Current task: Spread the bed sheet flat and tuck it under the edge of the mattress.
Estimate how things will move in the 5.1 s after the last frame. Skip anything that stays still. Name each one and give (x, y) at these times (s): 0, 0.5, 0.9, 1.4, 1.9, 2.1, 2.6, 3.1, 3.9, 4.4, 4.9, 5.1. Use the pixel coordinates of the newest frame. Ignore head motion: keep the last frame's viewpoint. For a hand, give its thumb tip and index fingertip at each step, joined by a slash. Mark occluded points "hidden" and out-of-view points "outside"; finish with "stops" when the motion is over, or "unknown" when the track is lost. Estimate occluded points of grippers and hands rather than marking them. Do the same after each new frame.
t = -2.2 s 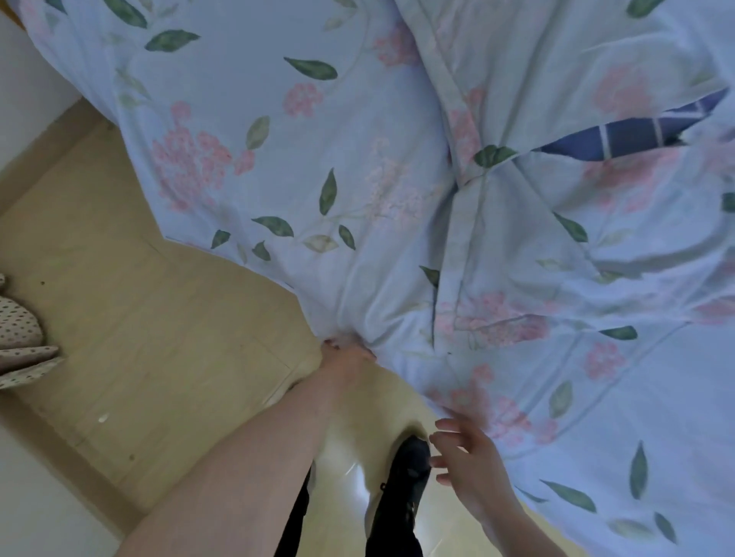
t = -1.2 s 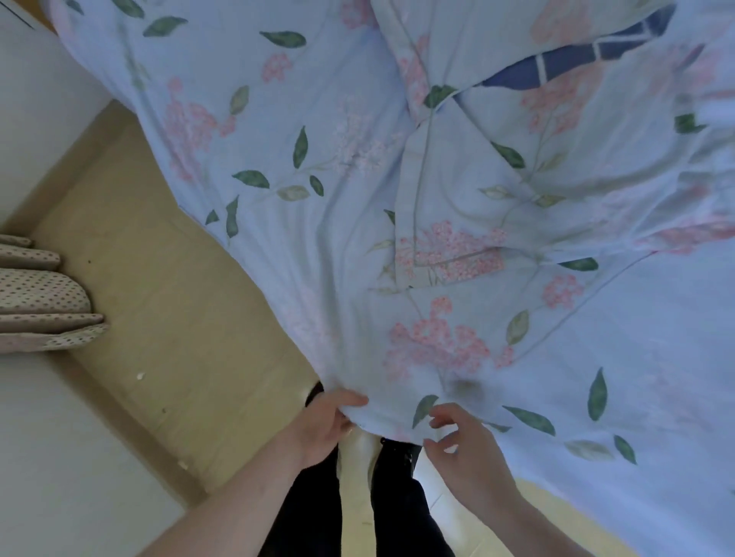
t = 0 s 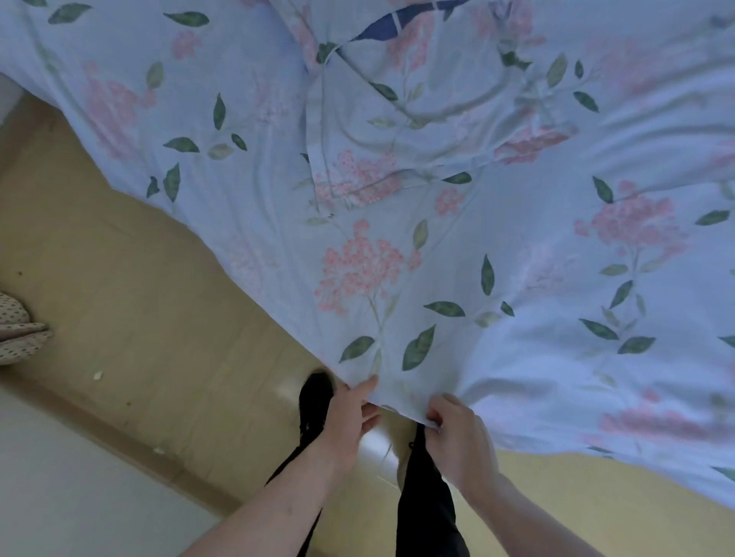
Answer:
floral bed sheet: (494, 230) (543, 226) (558, 237) (600, 240) (685, 265) outside outside outside (520, 31) stops
left hand: (376, 380)/(382, 378) (410, 393)/(415, 382) (419, 400)/(424, 399) (484, 432)/(479, 427) (555, 436)/(544, 439) (708, 497)/(666, 487) (672, 533)/(664, 522) (665, 551)/(654, 554) (597, 499)/(588, 498) (632, 503)/(610, 455) outside outside
right hand: (440, 434)/(436, 430) (505, 413)/(491, 444) (528, 429)/(512, 436) (627, 455)/(596, 445) (711, 501)/(676, 492) (701, 533)/(684, 533) outside outside outside outside outside outside

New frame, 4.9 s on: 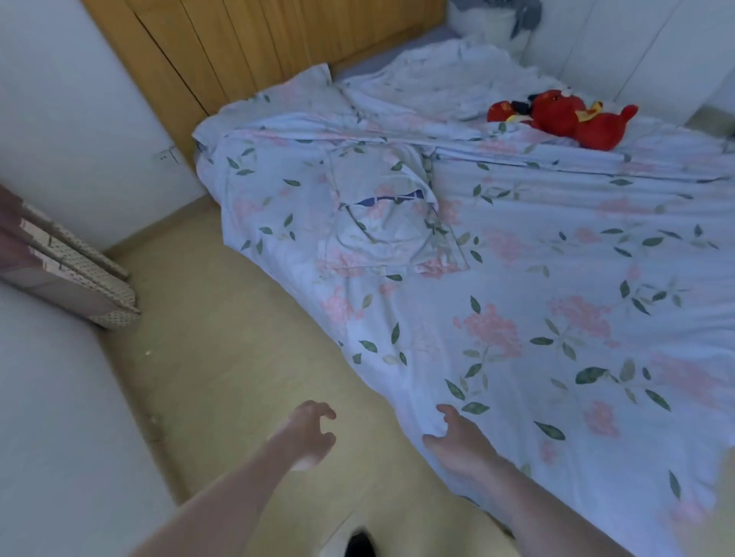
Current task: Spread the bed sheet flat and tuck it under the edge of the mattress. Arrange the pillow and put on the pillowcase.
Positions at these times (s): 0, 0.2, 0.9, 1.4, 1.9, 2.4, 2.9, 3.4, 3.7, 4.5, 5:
floral pillow: (281, 107) (281, 107) (281, 107) (281, 107) (281, 107) (281, 107) (277, 104) (261, 73) (246, 22) (206, 68) (206, 76)
left hand: (329, 431)/(335, 415) (292, 376)/(299, 361) (181, 229)/(179, 226) (124, 160)/(127, 161) (165, 111)/(167, 115) (176, 73)/(179, 74) (238, 106)/(231, 112) (238, 50)/(231, 38) outside outside outside
right hand: (427, 434)/(437, 402) (366, 370)/(376, 336) (269, 192)/(278, 176) (209, 132)/(222, 124) (234, 96)/(249, 93) (225, 82)/(239, 82) (250, 112)/(260, 109) (250, 120)/(263, 120) (252, 72)/(261, 65) (250, 6)/(258, 15) (260, 50)/(269, 70)

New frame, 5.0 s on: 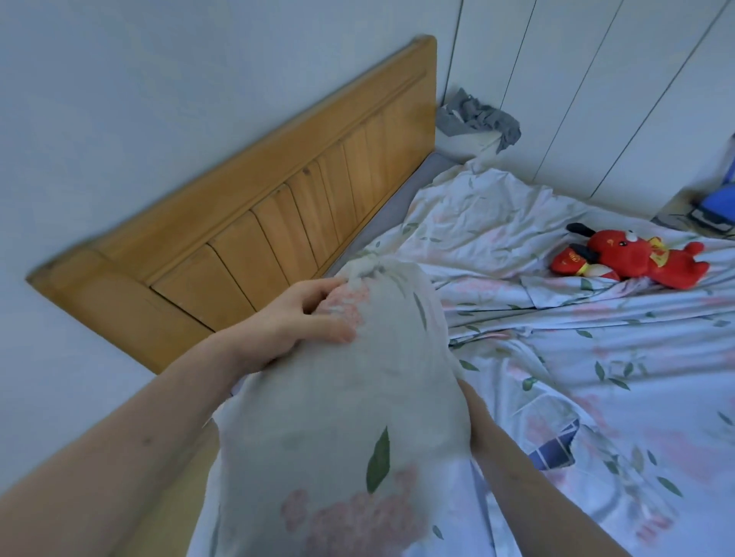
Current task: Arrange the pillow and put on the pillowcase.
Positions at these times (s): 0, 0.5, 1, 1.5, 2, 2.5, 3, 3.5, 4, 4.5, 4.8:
floral bed sheet: (609, 356) (609, 356) (609, 356) (609, 356) (609, 356) (609, 356) (609, 356) (609, 356) (609, 356) (356, 421) (326, 440)
floral pillow: (345, 419) (345, 408) (339, 404) (351, 369) (350, 362) (355, 351) (343, 341) (348, 305) (347, 311) stops
left hand: (353, 332)/(365, 307) (343, 355)/(344, 324) (370, 344)/(380, 316) (378, 310)/(376, 274) (371, 303)/(376, 280) (333, 293)/(342, 274) (302, 295)/(305, 275) (312, 282)/(303, 266) (281, 440)/(263, 435) (271, 434)/(248, 427) (244, 437)/(241, 447)
right hand: (436, 373)/(434, 381) (438, 318)/(456, 284) (443, 324)/(448, 305) (439, 372)/(441, 360) (441, 355)/(452, 337) (418, 346)/(395, 357) (378, 314)/(384, 320) (374, 298)/(389, 295) (309, 414)/(324, 414) (290, 420)/(297, 400) (290, 389)/(293, 389)

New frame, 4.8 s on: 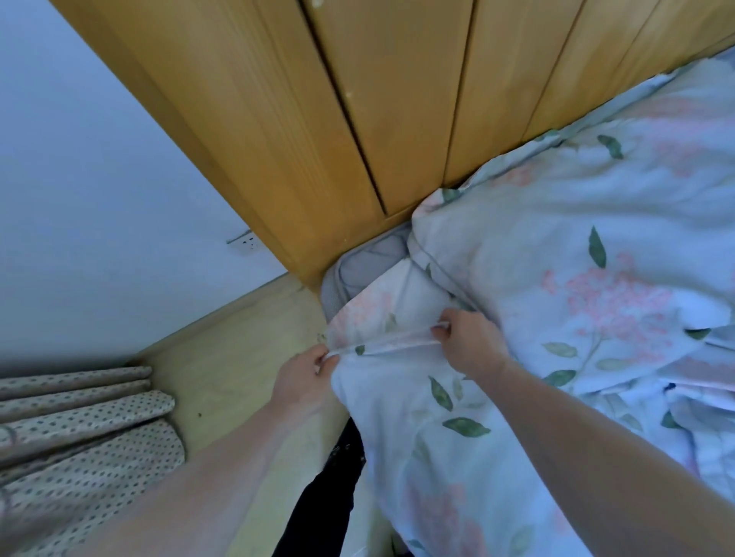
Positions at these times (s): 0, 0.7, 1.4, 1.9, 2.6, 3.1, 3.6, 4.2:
floral bed sheet: (471, 459) (460, 432) outside stops
left hand: (334, 357)/(326, 373) (309, 324)/(307, 333) (376, 363)/(368, 322) outside unknown
right hand: (437, 324)/(439, 325) (398, 287)/(400, 293) (574, 509)/(581, 471) outside unknown

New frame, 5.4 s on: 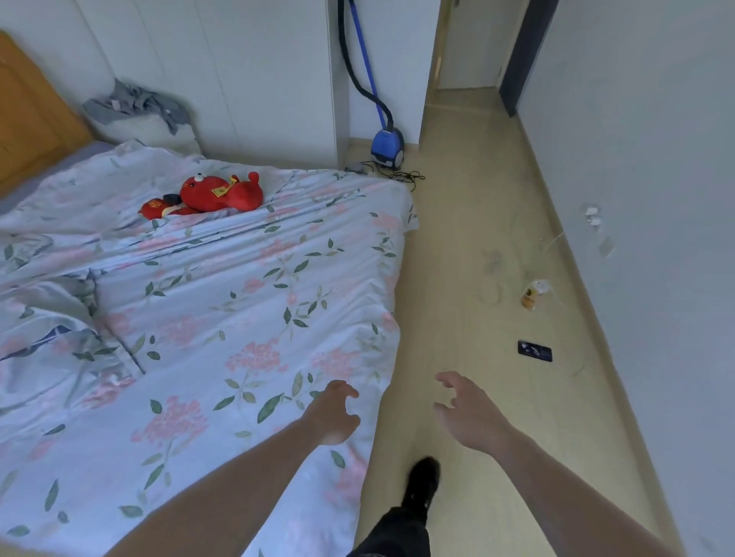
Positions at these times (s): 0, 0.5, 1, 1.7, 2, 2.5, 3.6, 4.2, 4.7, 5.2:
left hand: (354, 413)/(358, 392) (403, 283)/(398, 271) (419, 200)/(409, 191) (380, 140)/(369, 136) (378, 107)/(367, 103) (376, 86)/(365, 85) (314, 68)/(304, 70) (282, 85)/(275, 89) (242, 108)/(238, 118) (219, 147)/(220, 156)
right hand: (438, 401)/(436, 374) (456, 270)/(452, 257) (470, 179)/(461, 172) (411, 110)/(402, 106) (399, 91)/(391, 88) (396, 68)/(386, 66) (316, 55)/(308, 55) (256, 70)/(248, 74) (212, 88)/(205, 95) (185, 139)/(179, 148)

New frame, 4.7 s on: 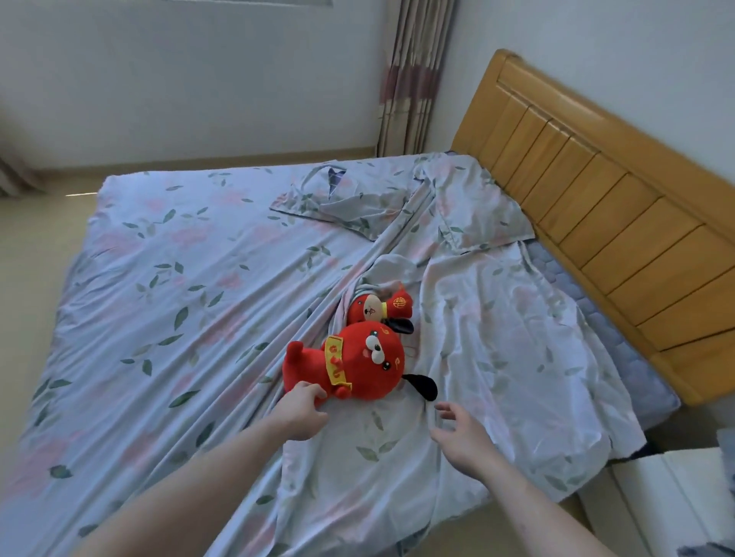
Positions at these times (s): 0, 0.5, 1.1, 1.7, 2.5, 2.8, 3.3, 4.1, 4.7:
floral bed sheet: (304, 293) (304, 293) (304, 293) (304, 293) (304, 293) (304, 293) (316, 323) (321, 339) (276, 384)
large red plush dog: (350, 363) (350, 363) (353, 365) (321, 291) (234, 297) stops
small red plush dog: (381, 308) (381, 308) (381, 308) (392, 253) (260, 249) stops
left hand: (323, 416)/(325, 398) (365, 379)/(354, 371) (341, 387)/(343, 381) (284, 256)/(279, 269) (268, 346)/(258, 336) (290, 371)/(287, 363) (336, 396)/(336, 394) (285, 523)/(291, 506) outside
right hand: (430, 424)/(433, 403) (426, 358)/(427, 350) (394, 327)/(409, 313) (379, 254)/(378, 260) (350, 322)/(343, 311) (354, 333)/(337, 320) (353, 347)/(352, 348) (383, 457)/(369, 438) (298, 556)/(279, 534)

